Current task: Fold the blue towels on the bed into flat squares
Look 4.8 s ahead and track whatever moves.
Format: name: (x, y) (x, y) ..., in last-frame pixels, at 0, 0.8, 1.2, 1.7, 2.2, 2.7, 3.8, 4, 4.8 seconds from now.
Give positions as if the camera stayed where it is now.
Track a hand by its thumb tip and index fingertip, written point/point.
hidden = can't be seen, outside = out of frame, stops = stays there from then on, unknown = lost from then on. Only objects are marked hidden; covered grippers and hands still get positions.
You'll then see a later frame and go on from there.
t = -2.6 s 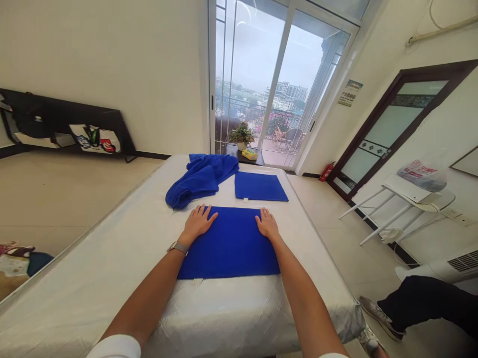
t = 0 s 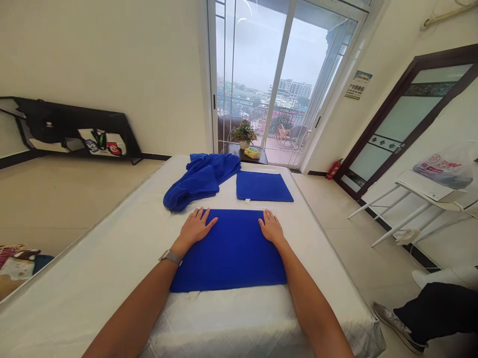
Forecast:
left hand: (216, 220)/(208, 209) (218, 218)/(210, 207) (216, 220)/(210, 208) (244, 218)/(237, 206) (252, 225)/(251, 215) (215, 218)/(207, 208) (216, 218)/(207, 208) (215, 219)/(205, 207) (244, 234)/(240, 221)

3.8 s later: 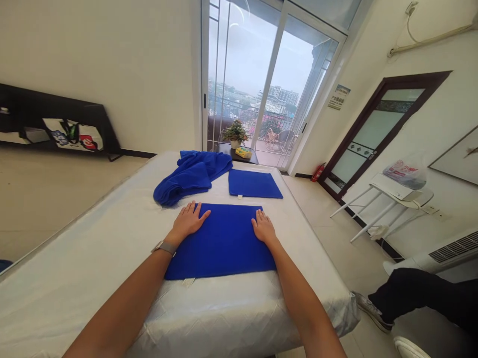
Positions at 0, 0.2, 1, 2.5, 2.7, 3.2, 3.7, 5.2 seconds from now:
left hand: (209, 213)/(200, 203) (208, 213)/(197, 202) (237, 227)/(232, 215) (257, 244)/(254, 228) (263, 242)/(260, 228) (267, 268)/(266, 246) (271, 271)/(267, 245) (270, 244)/(264, 228)
right hand: (253, 219)/(257, 211) (253, 219)/(257, 211) (253, 219)/(257, 211) (254, 234)/(258, 223) (255, 236)/(258, 223) (254, 234)/(258, 222) (255, 235)/(258, 222) (256, 238)/(257, 224)

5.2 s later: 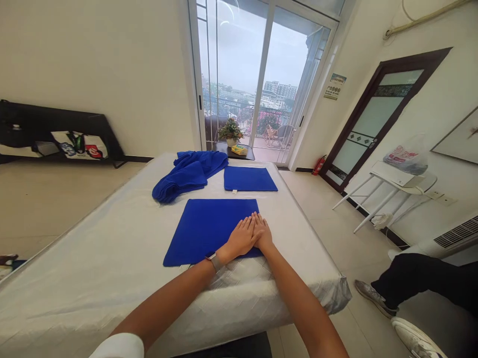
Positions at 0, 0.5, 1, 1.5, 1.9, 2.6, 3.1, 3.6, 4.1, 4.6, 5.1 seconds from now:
left hand: (262, 232)/(257, 218) (202, 243)/(200, 226) (193, 246)/(187, 227) (256, 249)/(254, 231) (209, 258)/(209, 236) unknown

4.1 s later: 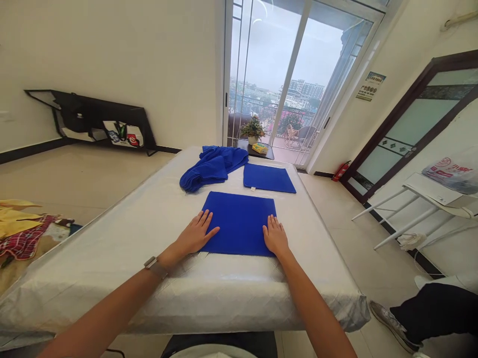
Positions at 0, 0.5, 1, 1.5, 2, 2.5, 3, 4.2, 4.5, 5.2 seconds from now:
left hand: (217, 229)/(211, 213) (218, 230)/(212, 213) (219, 228)/(212, 212) (269, 221)/(265, 209) (223, 209)/(214, 199) (224, 209)/(215, 199) (223, 211)/(214, 199) (228, 199)/(221, 192) (225, 200)/(217, 192) (228, 199)/(221, 190)
right hand: (264, 226)/(269, 216) (263, 211)/(268, 204) (263, 212)/(269, 205) (264, 213)/(269, 206) (264, 212)/(269, 206) (262, 204)/(268, 198) (262, 204)/(268, 198) (262, 204)/(268, 198) (264, 205)/(267, 198) (263, 218)/(269, 210)

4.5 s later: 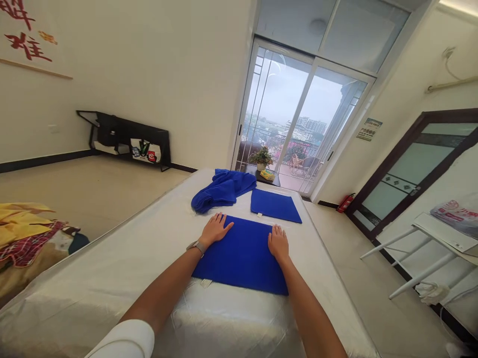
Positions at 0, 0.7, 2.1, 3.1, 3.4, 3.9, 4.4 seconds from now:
left hand: (233, 224)/(226, 215) (236, 224)/(230, 214) (216, 270)/(216, 248) (208, 301)/(218, 273) (199, 286)/(203, 277) (203, 278)/(203, 277) (204, 279)/(206, 272)
right hand: (270, 234)/(274, 226) (269, 247)/(275, 239) (269, 283)/(273, 267) (272, 288)/(272, 272) (280, 294)/(273, 286) (281, 292)/(276, 291) (286, 289)/(281, 283)

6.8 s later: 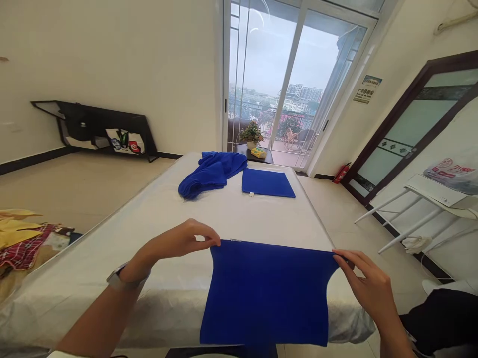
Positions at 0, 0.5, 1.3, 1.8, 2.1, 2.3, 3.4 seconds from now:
folded blue towel: (267, 293) (273, 301) (273, 205) (269, 169) (267, 181) stops
left hand: (217, 243)/(222, 247) (200, 265)/(212, 267) (245, 161)/(244, 162) (247, 177)/(248, 177) (245, 190)/(247, 191) (246, 191)/(248, 192) (217, 182)/(214, 181)
right hand: (337, 257)/(332, 251) (387, 286)/(381, 278) (319, 172)/(320, 175) (296, 183)/(294, 183) (293, 194)/(292, 194) (293, 195)/(291, 194) (281, 195)/(280, 191)

